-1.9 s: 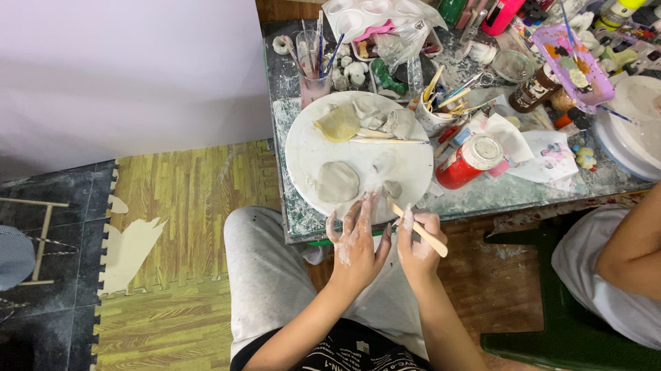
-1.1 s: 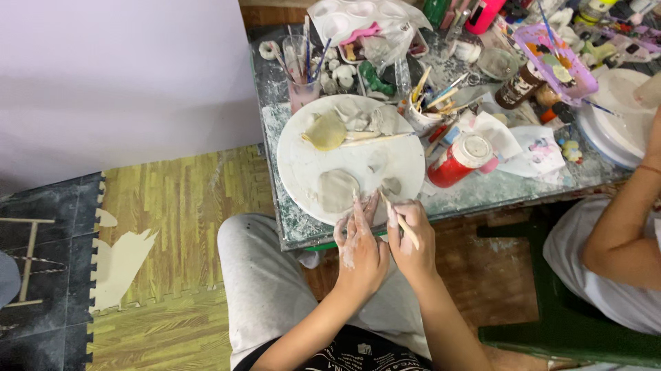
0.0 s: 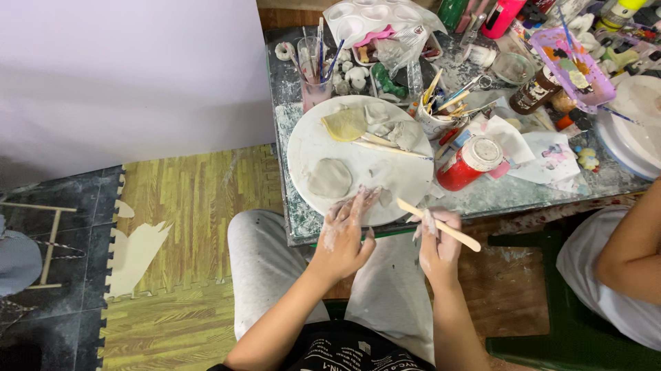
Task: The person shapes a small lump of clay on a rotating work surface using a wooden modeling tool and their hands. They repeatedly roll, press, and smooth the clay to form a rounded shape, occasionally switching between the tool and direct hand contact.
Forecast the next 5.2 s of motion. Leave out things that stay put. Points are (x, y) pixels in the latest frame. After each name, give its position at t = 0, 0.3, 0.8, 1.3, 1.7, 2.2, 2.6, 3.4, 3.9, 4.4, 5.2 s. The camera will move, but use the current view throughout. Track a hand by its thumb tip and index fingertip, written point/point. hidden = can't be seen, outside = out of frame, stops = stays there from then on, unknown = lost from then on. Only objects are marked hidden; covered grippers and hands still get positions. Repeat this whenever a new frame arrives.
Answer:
wooden modeling knife: (438, 225) (424, 228) (408, 234) (402, 232) (431, 241) (436, 217) (421, 219) (422, 222) (421, 222) (411, 227) (441, 225)
left hand: (370, 234)/(363, 187) (371, 233)/(350, 180) (370, 230)/(359, 182) (375, 230)/(367, 183) (377, 229)/(376, 188) (378, 223)/(364, 174) (377, 222)/(365, 172) (382, 230)/(368, 174) (382, 230)/(367, 175) (377, 231)/(365, 177) (381, 214)/(382, 199)
right hand: (427, 220)/(430, 215) (412, 222)/(415, 219) (396, 222)/(402, 223) (394, 220)/(399, 221) (417, 227)/(421, 226) (416, 211)/(418, 207) (404, 215)/(403, 211) (404, 214)/(406, 211) (403, 213)/(405, 211) (396, 218)/(398, 217) (420, 217)/(423, 216)

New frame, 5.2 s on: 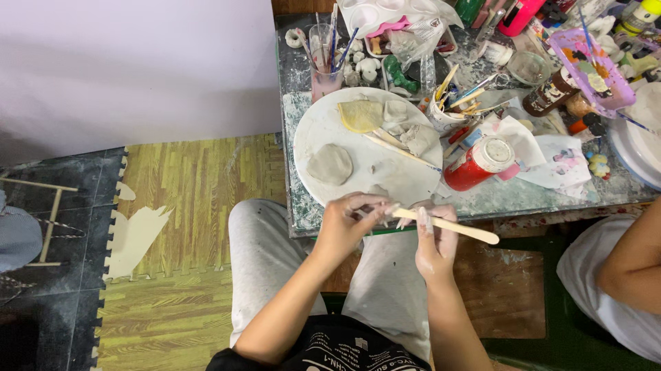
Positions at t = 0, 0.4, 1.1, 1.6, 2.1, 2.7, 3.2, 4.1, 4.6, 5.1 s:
wooden modeling knife: (444, 225) (471, 212) (416, 233) (415, 230) (407, 234) (453, 227) (414, 223) (418, 223) (388, 232) (395, 225)
left hand: (384, 211)/(386, 195) (370, 164)/(371, 140) (383, 224)/(370, 170) (379, 227)/(378, 182) (379, 224)/(378, 181) (379, 225)/(378, 183) (376, 204)/(367, 172) (370, 219)/(354, 178) (370, 229)/(346, 186) (368, 226)/(345, 187)
right hand: (424, 216)/(427, 215) (454, 204)/(451, 200) (399, 214)/(406, 220) (398, 212)/(404, 217) (391, 210)/(396, 219) (434, 213)/(436, 214) (398, 212)/(395, 207) (399, 210)/(406, 211) (375, 221)/(387, 225) (384, 213)/(395, 219)

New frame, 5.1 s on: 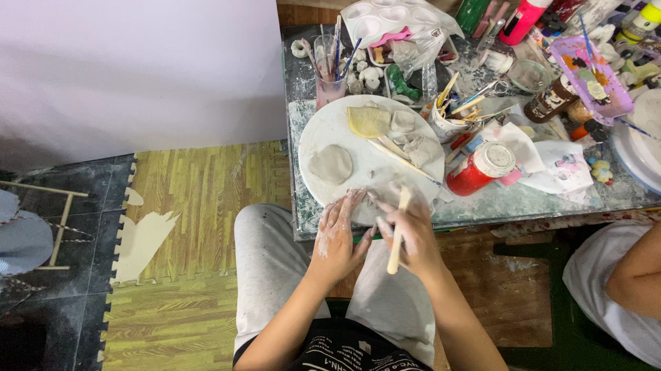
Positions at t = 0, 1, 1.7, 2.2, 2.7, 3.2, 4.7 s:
wooden modeling knife: (399, 230) (408, 220) (416, 220) (410, 219) (399, 220) (436, 218) (427, 223)
left hand: (372, 231)/(348, 192) (375, 230)/(365, 193) (376, 229)/(351, 188) (376, 228)/(367, 194) (375, 230)/(366, 192) (376, 224)/(365, 189) (349, 188)/(355, 165)
right hand: (387, 218)/(398, 224) (391, 212)/(393, 207) (396, 211)/(401, 210) (392, 209)/(395, 210) (384, 207)/(388, 205) (413, 210)/(414, 210) (413, 213)/(406, 206)

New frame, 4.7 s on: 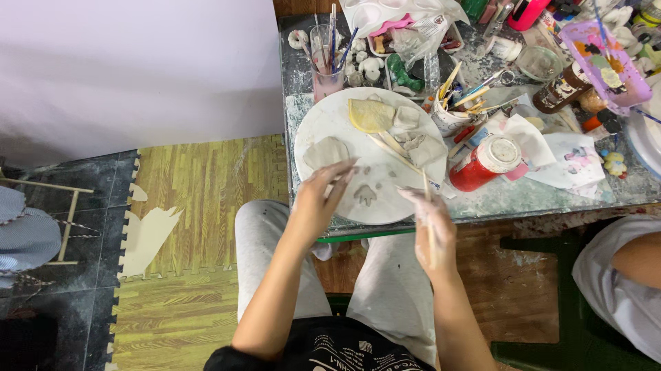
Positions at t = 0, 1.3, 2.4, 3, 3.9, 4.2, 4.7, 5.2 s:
wooden modeling knife: (430, 218) (432, 232) (407, 255) (405, 253) (420, 246) (448, 236) (444, 227) (441, 203)
small gray clay piece: (365, 194) (370, 206) (372, 204) (376, 202) stops
left hand: (349, 184)/(355, 160) (362, 235)/(355, 199) (365, 239)/(357, 198) (370, 237)/(366, 198) (375, 255)/(364, 219) (359, 215)/(356, 187) (369, 179)/(376, 158) (389, 196)/(395, 163)
right hand: (415, 208)/(408, 201) (425, 227)/(416, 215) (386, 235)/(391, 232) (387, 232)/(394, 231) (401, 229)/(408, 225) (428, 224)/(434, 216) (432, 218)/(433, 205) (420, 203)/(426, 197)

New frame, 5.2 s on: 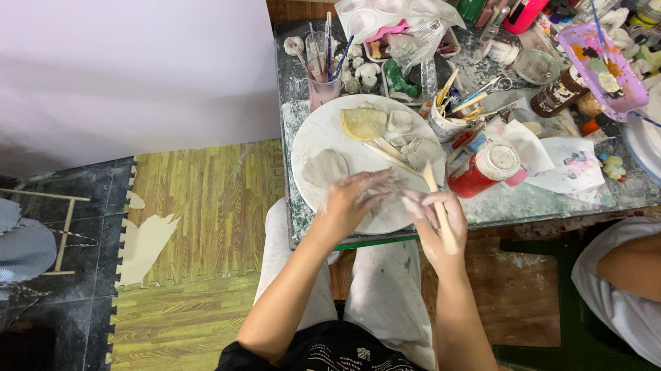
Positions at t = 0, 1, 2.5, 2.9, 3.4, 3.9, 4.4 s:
wooden modeling knife: (440, 208) (413, 229) (407, 231) (405, 226) (425, 219) (453, 218) (459, 209)
left hand: (388, 202)/(393, 169) (372, 214)/(377, 194) (364, 215)/(353, 175) (361, 209)/(348, 170) (366, 213)/(356, 178) (380, 242)/(386, 206) (374, 258)/(377, 204)
right hand: (419, 209)/(425, 202) (392, 218)/(407, 225) (392, 227)/(402, 229) (390, 221)/(400, 224) (403, 211)/(420, 217) (438, 204)/(437, 193) (440, 202)/(435, 193)

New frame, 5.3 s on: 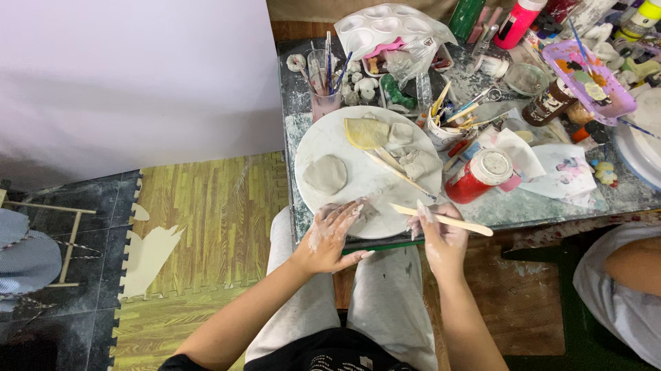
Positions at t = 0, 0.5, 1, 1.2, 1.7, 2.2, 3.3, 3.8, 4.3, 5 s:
wooden modeling knife: (441, 220) (439, 188) (375, 164) (375, 164) (385, 159) (402, 141) (390, 142) stops
yellow sponge: (367, 133) (367, 133) (367, 133) (365, 137) (451, 89) (444, 198) (396, 216) (404, 204) (381, 207) (384, 202)
small gray clay piece: (366, 210) (369, 212) (376, 213) (371, 212) (371, 212) (371, 212) (377, 213) (379, 210) stops
left hand: (369, 254)/(360, 209) (370, 250)/(371, 217) (378, 250)/(373, 214) (374, 245)/(364, 204) (365, 174)/(367, 159) (368, 153)/(392, 134) (364, 231)/(360, 196) (368, 232)/(360, 199) (367, 235)/(357, 200) (376, 233)/(346, 205)
right hand: (422, 211)/(424, 212) (428, 189)/(434, 180) (371, 134)/(367, 109) (366, 144)/(366, 126) (461, 85)/(471, 70) (451, 183)/(439, 176) (409, 225)/(396, 214) (413, 220)/(402, 212) (396, 226)/(382, 207) (395, 222)/(385, 205)

